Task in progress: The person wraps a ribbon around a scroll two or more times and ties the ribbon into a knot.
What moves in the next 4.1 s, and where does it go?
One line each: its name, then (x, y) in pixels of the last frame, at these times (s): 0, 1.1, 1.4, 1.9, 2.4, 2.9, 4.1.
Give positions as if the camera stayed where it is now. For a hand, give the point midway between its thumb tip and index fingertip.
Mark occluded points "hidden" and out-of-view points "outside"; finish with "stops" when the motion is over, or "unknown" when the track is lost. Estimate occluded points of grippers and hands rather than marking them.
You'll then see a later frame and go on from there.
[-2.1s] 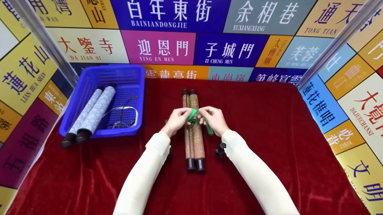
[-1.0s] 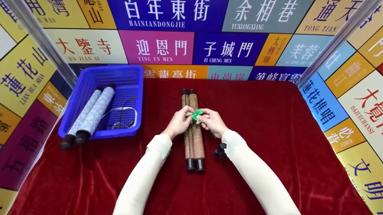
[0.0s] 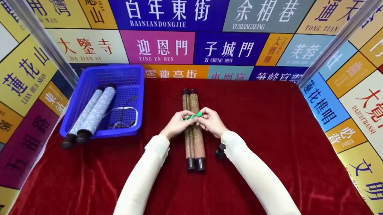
left hand: (200, 115) (198, 113) (198, 114) (198, 113) (196, 114) (196, 114) (179, 120)
right hand: (201, 115) (198, 116) (201, 115) (199, 115) (200, 114) (199, 111) (215, 118)

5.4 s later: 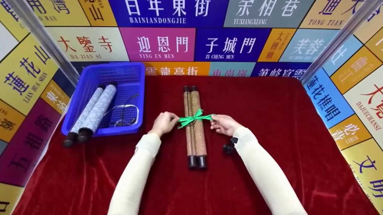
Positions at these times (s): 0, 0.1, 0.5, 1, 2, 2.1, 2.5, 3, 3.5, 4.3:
golden-brown scroll: (194, 125) (194, 125) (194, 125) (194, 125) (193, 124) (191, 120) (167, 101) (125, 102) (126, 106) (118, 109)
green ribbon: (195, 118) (195, 119) (196, 118) (195, 119) (198, 115) (196, 112) (173, 91) (131, 94) (130, 98) (121, 100)
left hand: (183, 117) (183, 117) (182, 117) (181, 117) (203, 120) (199, 117) (170, 102) (131, 103) (130, 107) (99, 109)

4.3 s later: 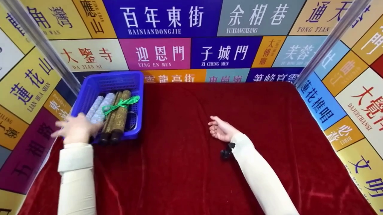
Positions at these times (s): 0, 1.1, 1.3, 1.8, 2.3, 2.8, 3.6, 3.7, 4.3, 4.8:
golden-brown scroll: (119, 115) (119, 115) (119, 115) (119, 115) (119, 115) (119, 115) (119, 115) (119, 115) (98, 116) (92, 119)
green ribbon: (121, 104) (121, 104) (121, 104) (121, 104) (121, 104) (121, 104) (121, 104) (120, 104) (102, 106) (98, 107)
pale blue scroll: (99, 110) (117, 91) (148, 95) (190, 117) (198, 118) (203, 122) stops
left hand: (99, 116) (117, 102) (146, 106) (192, 127) (205, 130) (206, 132) (128, 113) (125, 115) (102, 121) (123, 114)
right hand: (213, 118) (212, 119) (206, 119) (191, 119) (202, 121) (209, 125) (212, 126) stops

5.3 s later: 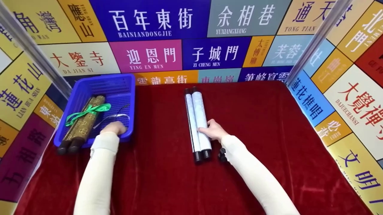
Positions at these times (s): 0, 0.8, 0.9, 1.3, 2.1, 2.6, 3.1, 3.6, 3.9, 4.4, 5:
pale blue scroll: (197, 124) (198, 123) (198, 123) (198, 123) (197, 124) (200, 122) (198, 122) (199, 123) (200, 121) (214, 116) (232, 113)
thin brown ribbon: hidden (119, 124) (119, 124) (119, 125) (140, 121) (157, 121) (170, 127) (190, 122) (180, 129) stops
left hand: (127, 128) (122, 109) (123, 110) (124, 112) (180, 110) (196, 115) (217, 114) (193, 115) (176, 129) (179, 128) (178, 127)
right hand: (206, 125) (206, 126) (206, 126) (206, 126) (199, 123) (202, 119) (200, 125) (202, 121) (204, 121) (217, 116) (235, 111)

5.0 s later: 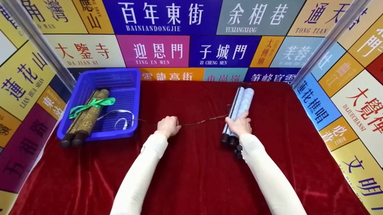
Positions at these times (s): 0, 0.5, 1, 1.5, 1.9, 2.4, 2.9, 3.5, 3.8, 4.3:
pale blue scroll: (238, 113) (229, 111) (202, 121) (198, 125) stops
left hand: (182, 124) (182, 123) (182, 122) (183, 118) (185, 115) (176, 125) (164, 110) (169, 107) (171, 103) (171, 101)
right hand: (241, 112) (232, 111) (207, 122) (202, 125) (202, 122) (223, 117) (226, 119) (239, 97) (241, 90) (241, 84)

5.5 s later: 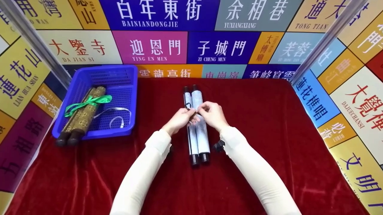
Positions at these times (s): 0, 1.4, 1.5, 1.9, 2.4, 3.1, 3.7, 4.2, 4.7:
thin brown ribbon: (193, 110) (194, 110) (194, 109) (196, 112) (195, 111) (195, 110) (195, 117) stops
left hand: (201, 110) (200, 109) (200, 108) (200, 108) (200, 109) (190, 104) (183, 107) (191, 116) (189, 115)
right hand: (202, 105) (203, 111) (203, 110) (199, 112) (200, 111) (212, 102) (218, 103) (209, 114) (211, 113)

